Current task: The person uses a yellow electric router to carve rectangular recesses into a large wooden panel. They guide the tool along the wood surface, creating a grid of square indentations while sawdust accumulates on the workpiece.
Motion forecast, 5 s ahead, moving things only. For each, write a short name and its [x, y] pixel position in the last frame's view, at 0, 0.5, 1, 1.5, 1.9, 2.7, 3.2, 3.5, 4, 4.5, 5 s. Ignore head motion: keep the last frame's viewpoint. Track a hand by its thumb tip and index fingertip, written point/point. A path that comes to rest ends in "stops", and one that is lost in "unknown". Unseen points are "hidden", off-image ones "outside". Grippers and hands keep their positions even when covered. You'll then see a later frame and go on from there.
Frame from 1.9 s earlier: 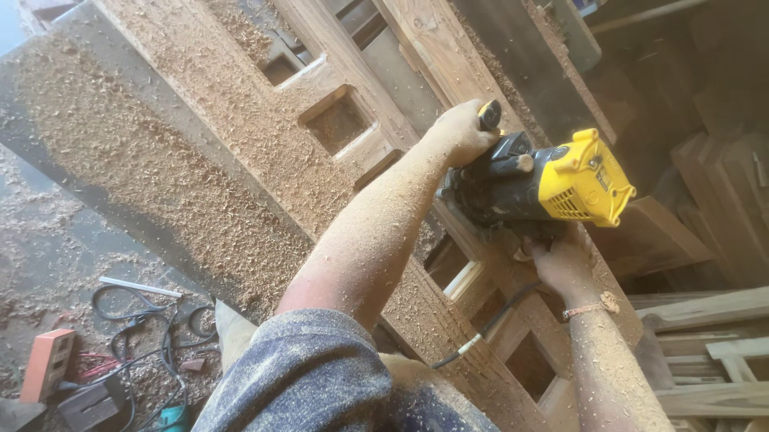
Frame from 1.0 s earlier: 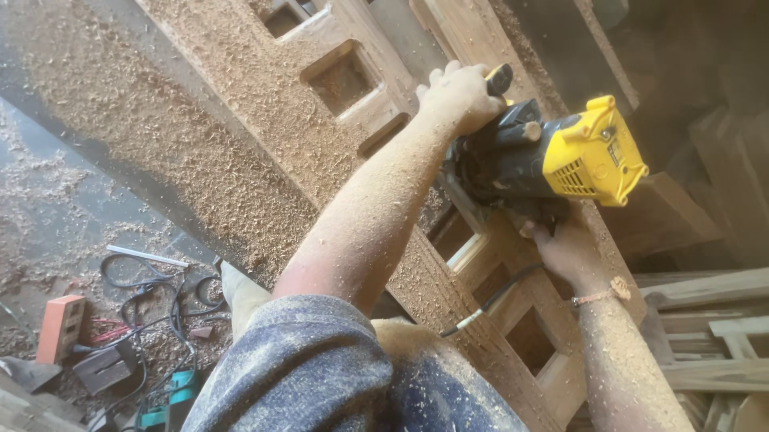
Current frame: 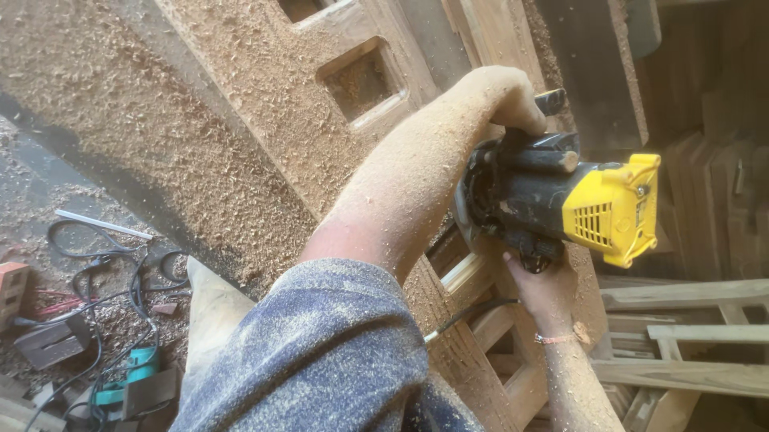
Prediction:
yellow and black electric router: [560, 202] [559, 199] [556, 199] [549, 200] [549, 201] [573, 171] [574, 167] [571, 161] [545, 164] [519, 167] [512, 162]
left hand: [537, 132]/[519, 122] [542, 129]/[525, 117] [515, 124]/[518, 122] [510, 116]/[517, 130] [505, 113]/[501, 110] [526, 92]/[542, 77] [527, 91]/[539, 76] [566, 70]/[568, 60] [528, 85]/[529, 65] [500, 97]/[499, 68] [502, 96]/[498, 65]
right hand: [509, 256]/[539, 238] [505, 253]/[532, 239] [497, 249]/[524, 238] [489, 253]/[514, 249] [497, 253]/[515, 254] [524, 227]/[541, 223] [527, 225]/[534, 232] [522, 212]/[531, 214] [504, 217]/[537, 200] [501, 226]/[521, 209] [492, 219]/[516, 204]

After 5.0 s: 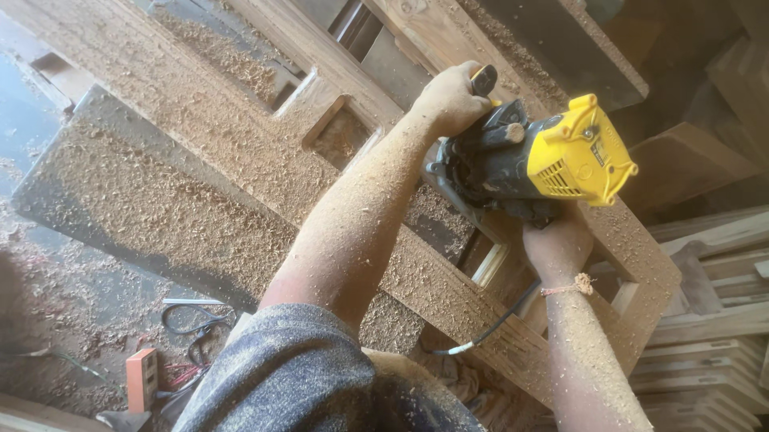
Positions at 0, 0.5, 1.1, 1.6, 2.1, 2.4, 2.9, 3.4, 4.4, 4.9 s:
yellow and black electric router: [527, 157] [533, 166] [574, 138] [574, 135] [591, 153] [594, 152] [583, 162] [568, 183] [549, 169] [569, 155]
left hand: [496, 105]/[485, 77] [496, 100]/[495, 78] [536, 66]/[532, 53] [536, 60]/[532, 46] [555, 81]/[550, 69] [561, 80]/[556, 69] [561, 97]/[545, 82] [540, 116]/[537, 101] [525, 103]/[523, 90] [533, 86]/[531, 70]
right hand: [527, 213]/[546, 193] [530, 215]/[549, 200] [558, 197]/[572, 184] [557, 197]/[571, 182] [572, 207]/[588, 200] [577, 210]/[592, 195] [565, 224]/[582, 206] [550, 245]/[570, 224] [531, 232]/[551, 216] [550, 213]/[566, 201]

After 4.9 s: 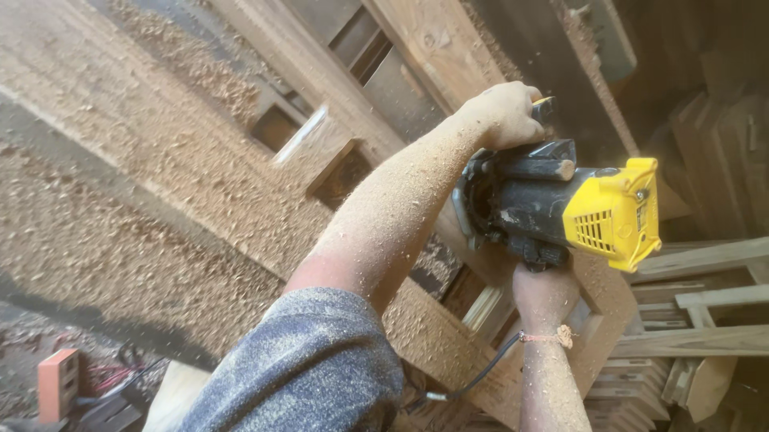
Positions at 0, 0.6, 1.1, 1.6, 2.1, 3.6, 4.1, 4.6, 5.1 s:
yellow and black electric router: [559, 208] [575, 181] [583, 197] [581, 194] [550, 225] [551, 248] [533, 248] [551, 263] [564, 273]
left hand: [537, 135]/[535, 114] [552, 108]/[556, 90] [562, 126]/[561, 112] [560, 125]/[561, 109] [533, 160]/[533, 142] [530, 189]/[530, 170] [525, 196]/[516, 177] [533, 206]/[522, 185] [550, 220]/[535, 195]
right hand: [530, 259]/[547, 248] [543, 235]/[558, 227] [556, 249]/[571, 237] [552, 254]/[567, 238] [523, 278]/[546, 266] [559, 288]/[567, 288] [525, 294]/[526, 288] [531, 295]/[546, 292] [524, 308]/[551, 300]

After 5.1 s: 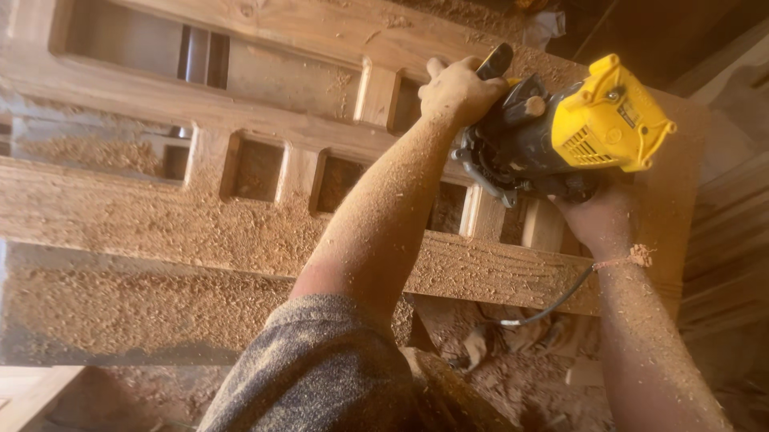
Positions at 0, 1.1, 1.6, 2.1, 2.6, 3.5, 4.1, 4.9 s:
yellow and black electric router: [562, 130] [562, 137] [559, 133] [559, 133] [531, 128] [439, 107] [473, 81] [507, 57]
left hand: [502, 87]/[482, 72] [507, 78]/[493, 58] [500, 72]/[483, 60] [499, 72]/[494, 64] [473, 75]/[464, 49] [433, 42]/[433, 29] [446, 18]/outside outside
right hand: [548, 190]/[577, 166] [537, 206]/[569, 177] [534, 205]/[567, 205] [533, 211]/[562, 228] [503, 208]/[534, 233] [471, 181]/[482, 180] [470, 167]/[503, 164] [498, 148]/[525, 133]

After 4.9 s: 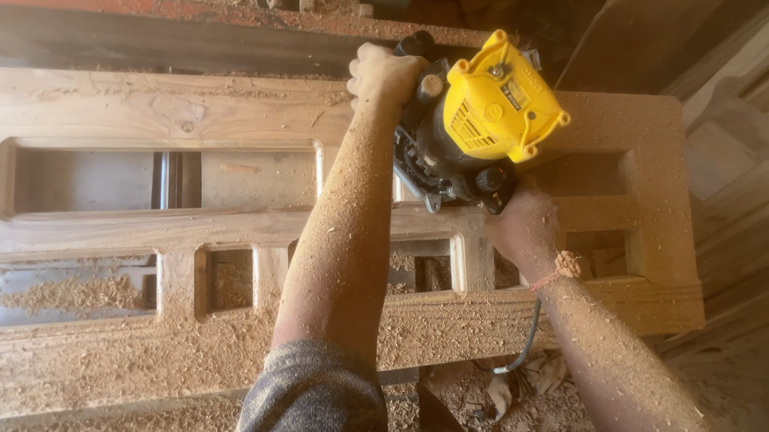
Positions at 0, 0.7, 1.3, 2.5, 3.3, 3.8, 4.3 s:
yellow and black electric router: [478, 122] [471, 120] [470, 119] [507, 122] [545, 120] [519, 128] [493, 136]
left hand: [423, 69]/[379, 58] [405, 76]/[400, 84] [395, 88]/[394, 79] [437, 88]/[429, 80] [472, 84]/[465, 74] unknown
right hand: [485, 209]/[509, 190] [500, 176]/[515, 159] [514, 166]/[521, 156] [552, 174]/[553, 164] [580, 174]/[582, 161] unknown

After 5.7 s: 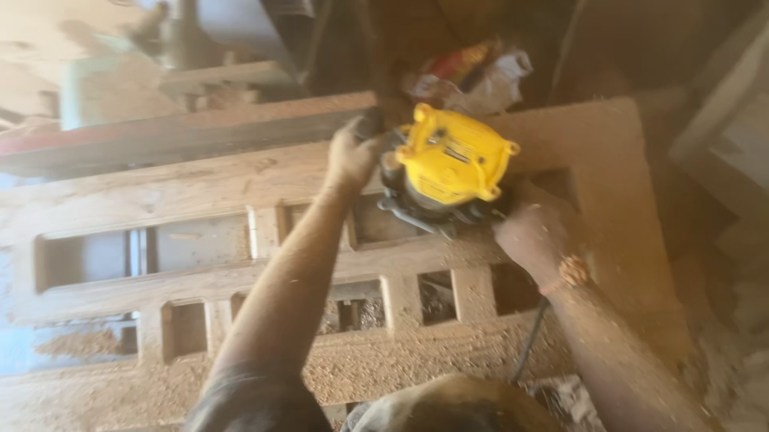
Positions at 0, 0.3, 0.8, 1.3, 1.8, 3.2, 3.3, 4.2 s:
yellow and black electric router: [447, 168] [468, 162] [491, 160] [523, 160] [546, 158] [598, 156] [603, 156] [648, 153]
left hand: [392, 135]/[381, 120] [404, 131]/[403, 121] [428, 127]/[425, 121] [451, 125]/[449, 117] [478, 123]/[469, 106] [517, 126]/[508, 107] [522, 126]/[514, 108] [557, 126]/[547, 116]
right hand: [492, 206]/[499, 190] [509, 202]/[523, 196] [536, 203]/[552, 178] [563, 206]/[571, 205] [591, 218]/[597, 227] [637, 201]/[646, 190] [648, 203]/[653, 189] [678, 209]/[701, 175]

